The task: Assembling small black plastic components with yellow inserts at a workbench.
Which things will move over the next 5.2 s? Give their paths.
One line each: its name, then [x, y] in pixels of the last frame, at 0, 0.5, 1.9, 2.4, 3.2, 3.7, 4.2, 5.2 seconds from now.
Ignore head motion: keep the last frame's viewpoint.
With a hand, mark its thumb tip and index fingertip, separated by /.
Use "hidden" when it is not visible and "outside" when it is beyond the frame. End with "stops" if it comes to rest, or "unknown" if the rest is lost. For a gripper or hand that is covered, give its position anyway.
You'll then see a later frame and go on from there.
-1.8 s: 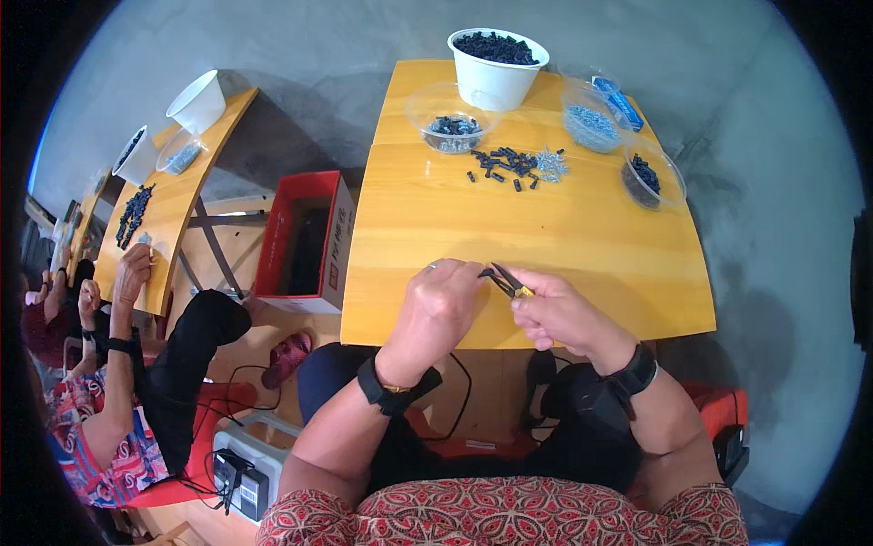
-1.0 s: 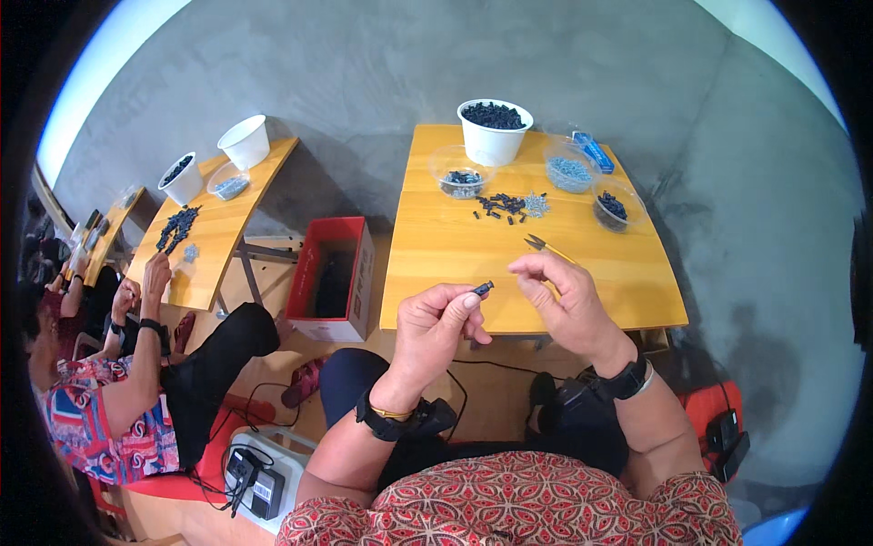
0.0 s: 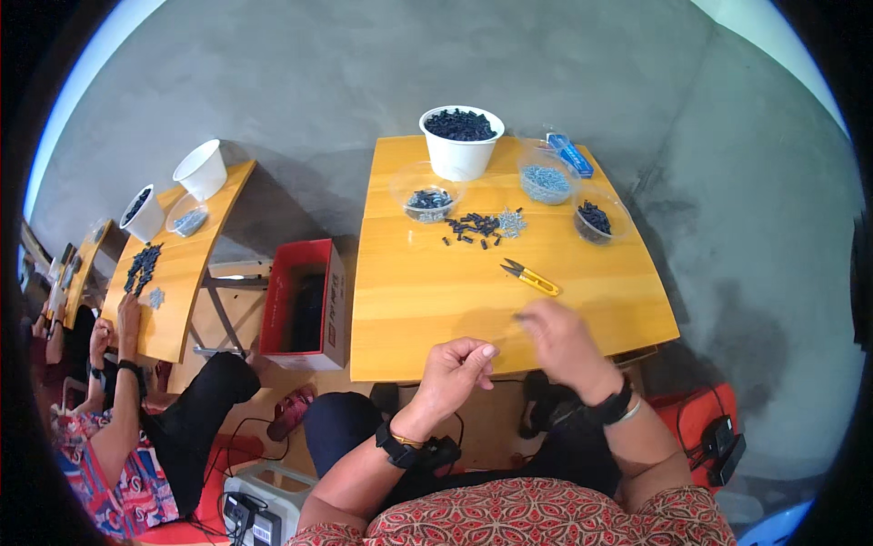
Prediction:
black plastic component: [483, 244] [483, 244] [483, 244] [483, 244] [483, 244] [483, 244] [483, 244] [452, 311]
left hand: [492, 349]/[497, 355] [466, 342]/[471, 342] [458, 340]/[464, 331] [451, 336]/[452, 315] [454, 337]/[455, 320] [453, 337]/[457, 322] [458, 342]/[457, 325] [454, 345]/[426, 308]
right hand: [527, 325]/[528, 320] [584, 206]/[586, 203] [509, 257]/[510, 252] [519, 255]/[514, 247] [496, 255]/[496, 250] [489, 257]/[489, 254] [500, 241]/[495, 238] [470, 314]/[466, 309]

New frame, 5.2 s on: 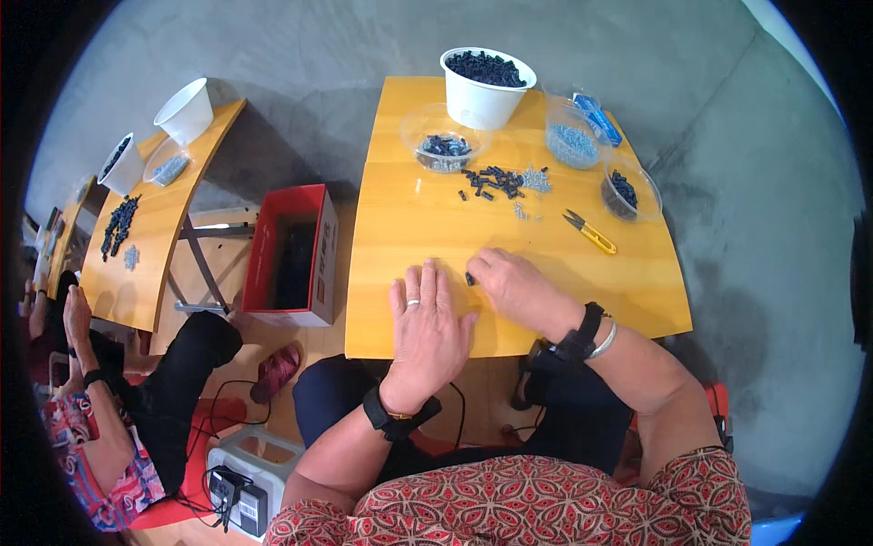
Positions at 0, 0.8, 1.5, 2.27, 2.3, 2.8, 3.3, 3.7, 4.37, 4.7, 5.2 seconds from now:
black plastic component: [469, 278] [483, 318] [504, 384] [507, 381] [505, 382] [517, 378] [522, 386] [517, 390] [506, 368] [466, 325] [456, 322]
tiny grey insert: hidden hidden [572, 378] [548, 378] [547, 377] [544, 372] hidden hidden hidden hidden hidden
left hand: [467, 317]/[438, 272] [459, 311]/[456, 307] [508, 386]/[515, 363] [488, 373]/[501, 357] [485, 372]/[499, 358] [498, 374]/[507, 361] [504, 374]/[513, 361] [504, 377]/[513, 371] [489, 357]/[497, 351] [455, 328]/[458, 324] unknown
right hand: [487, 282]/[483, 277] [530, 294]/[526, 291] [584, 374]/[585, 370] [557, 375]/[559, 373] [557, 374]/[559, 373] [551, 369]/[555, 367] [547, 380]/[548, 384] [543, 379]/[533, 382] [500, 416]/[514, 331] [484, 331]/[491, 276] [483, 188]/[486, 187]

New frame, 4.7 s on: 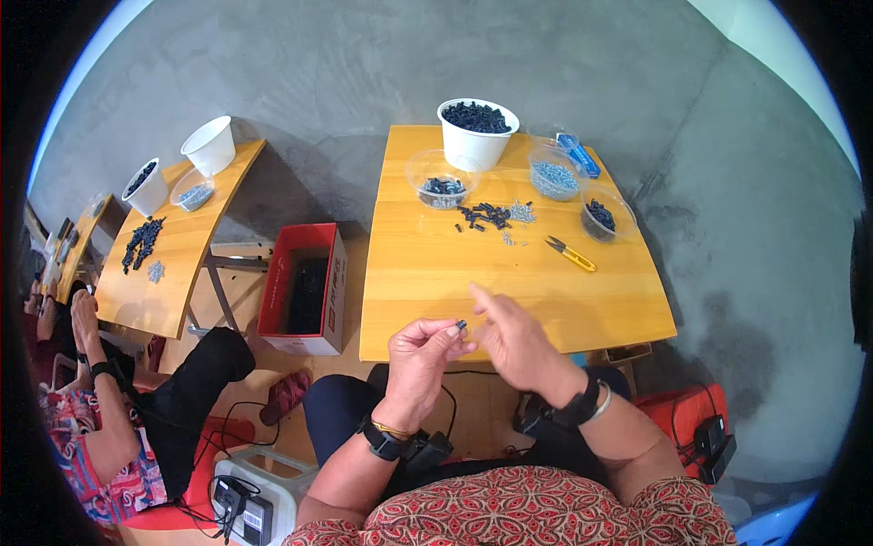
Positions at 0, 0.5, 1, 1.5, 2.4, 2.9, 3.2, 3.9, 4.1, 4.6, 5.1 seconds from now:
black plastic component: [461, 325] [453, 324] [445, 323] [480, 337] [490, 357] [494, 364] [501, 379] [489, 342] [486, 333] [489, 325] [483, 318]
small black plastic plug: hidden hidden hidden hidden [517, 356] [506, 364] [507, 379] hidden hidden hidden hidden
right hand: [477, 330]/[481, 285] [475, 221]/[478, 220] [503, 257]/[504, 259] [522, 316]/[524, 322] [526, 356]/[527, 350] [517, 362]/[519, 361] [512, 377]/[518, 377] [495, 352]/[497, 348] [490, 340]/[493, 338] [509, 302]/[505, 297] [478, 296]/[469, 291]

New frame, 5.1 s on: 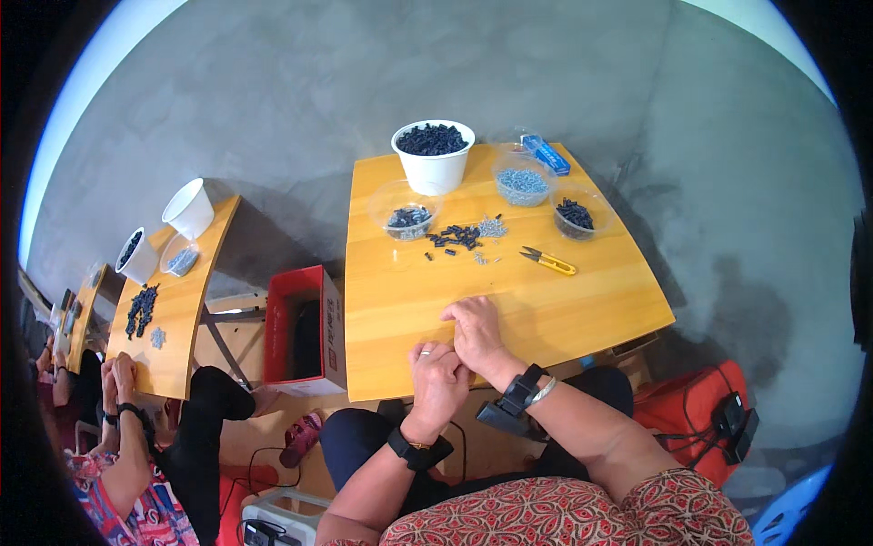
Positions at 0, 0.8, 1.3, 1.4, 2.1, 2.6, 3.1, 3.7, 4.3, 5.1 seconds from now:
black plastic component: [463, 343] [448, 333] [471, 352] [472, 353] [475, 361] hidden hidden hidden hidden hidden
black plastic component: [450, 251] [450, 251] [450, 251] [450, 251] [450, 251] [450, 251] [450, 251] [450, 251] [448, 250] [441, 346]
left hand: [464, 363]/[463, 365] [452, 336]/[456, 341] [456, 354]/[464, 357] [456, 356]/[463, 360] [465, 360]/[473, 365] [445, 342]/[451, 343] [440, 351]/[448, 348] [443, 351]/[451, 346] [444, 352]/[453, 347] [440, 353]/[444, 353]
right hand: [458, 320]/[449, 317] [472, 346]/[467, 332] [497, 348]/[492, 338] [500, 347]/[495, 337] [489, 361]/[479, 356] [543, 218]/[544, 210] [484, 241]/[487, 240] [490, 242]/[485, 241] [455, 253]/[456, 250] [457, 348]/[453, 344]

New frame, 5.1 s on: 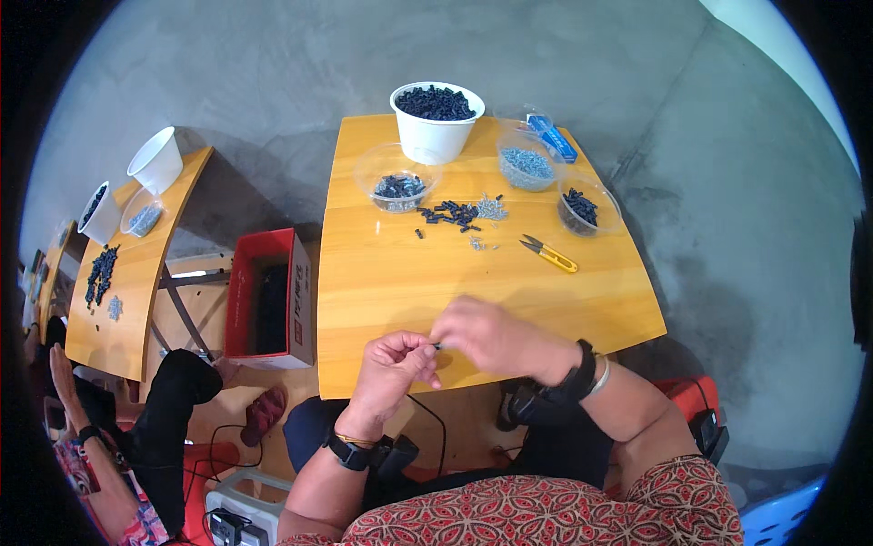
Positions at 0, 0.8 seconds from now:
right hand: [450, 345]/[446, 341] [509, 292]/[511, 291]

